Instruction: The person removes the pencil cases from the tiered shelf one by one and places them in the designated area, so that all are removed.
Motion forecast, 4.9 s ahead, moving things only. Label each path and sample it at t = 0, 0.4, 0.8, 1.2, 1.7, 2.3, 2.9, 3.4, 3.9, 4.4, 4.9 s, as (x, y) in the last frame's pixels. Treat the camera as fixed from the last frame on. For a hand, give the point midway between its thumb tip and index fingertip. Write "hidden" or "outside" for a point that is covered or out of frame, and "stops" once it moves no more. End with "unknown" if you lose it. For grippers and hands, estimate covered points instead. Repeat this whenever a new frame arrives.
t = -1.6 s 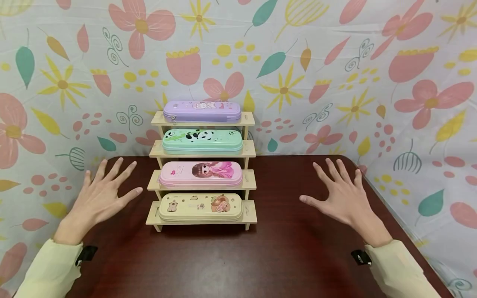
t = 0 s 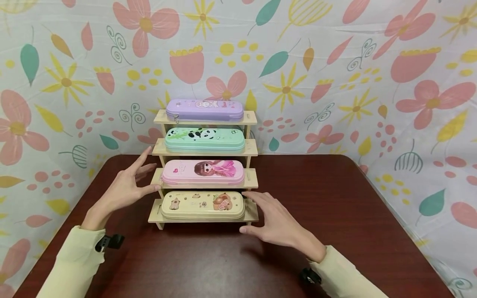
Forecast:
cream pencil case with cartoon animals: (203, 205) (203, 205) (203, 205) (203, 205) (203, 205) (203, 205) (204, 205) (205, 206) (210, 208) (218, 209) (239, 206)
right hand: (249, 210) (245, 209) (244, 206) (242, 206) (241, 205) (240, 205) (239, 206) (239, 208) (243, 207) (253, 208) (276, 202)

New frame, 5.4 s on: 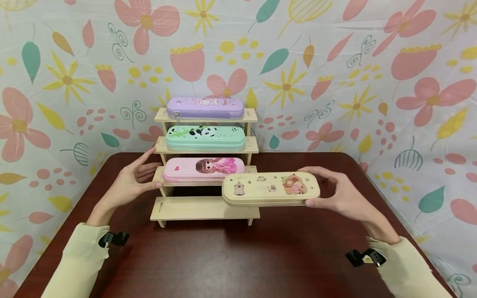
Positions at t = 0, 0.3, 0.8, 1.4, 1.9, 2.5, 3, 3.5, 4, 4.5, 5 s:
cream pencil case with cartoon animals: (271, 189) (290, 178) (305, 168) (307, 164) (306, 162) (304, 164) stops
right hand: (309, 187) (327, 178) (342, 169) (339, 163) (336, 161) (332, 163) stops

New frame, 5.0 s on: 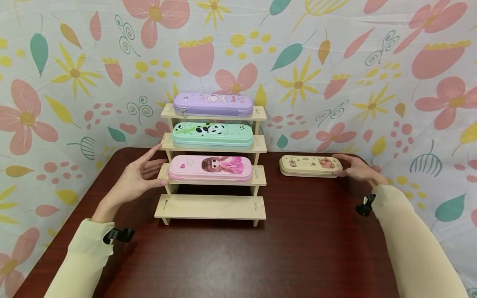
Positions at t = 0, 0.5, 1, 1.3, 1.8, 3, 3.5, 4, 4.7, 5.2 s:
right hand: (340, 164) (343, 163) (337, 168) (324, 175) (297, 181) (252, 170) (249, 169) stops

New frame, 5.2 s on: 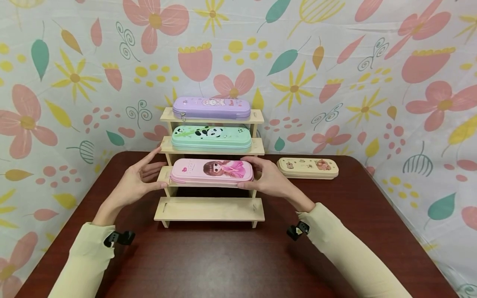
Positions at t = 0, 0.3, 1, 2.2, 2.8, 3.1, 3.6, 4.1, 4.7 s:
pink pencil case with girl picture: (212, 171) (212, 172) (222, 177) (277, 180) (313, 181) (323, 182) (322, 189) (318, 188) (317, 186)
right hand: (246, 173) (246, 174) (256, 177) (311, 180) (348, 182) (359, 183) (354, 189) (348, 187) (347, 186)

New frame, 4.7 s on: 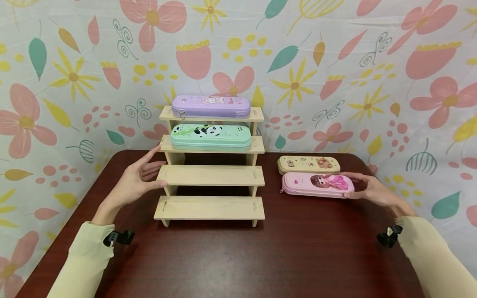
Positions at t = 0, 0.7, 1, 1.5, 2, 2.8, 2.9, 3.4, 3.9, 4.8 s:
pink pencil case with girl picture: (317, 185) (317, 184) (317, 184) (317, 184) (339, 184) stops
right hand: (349, 184) (350, 184) (349, 183) (349, 183) (356, 181) (317, 158) (309, 155) (264, 139) (248, 135) (247, 136)

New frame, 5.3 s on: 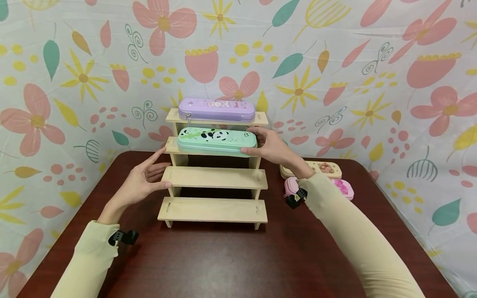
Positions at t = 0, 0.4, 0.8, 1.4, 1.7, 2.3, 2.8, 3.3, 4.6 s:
mint green panda pencil case: (217, 141) (217, 140) (220, 143) (232, 149) (240, 155) (261, 167) (288, 176) (322, 193) (330, 210)
right hand: (252, 139) (252, 140) (254, 142) (268, 149) (277, 155) (300, 167) (327, 178) (360, 195) (365, 210)

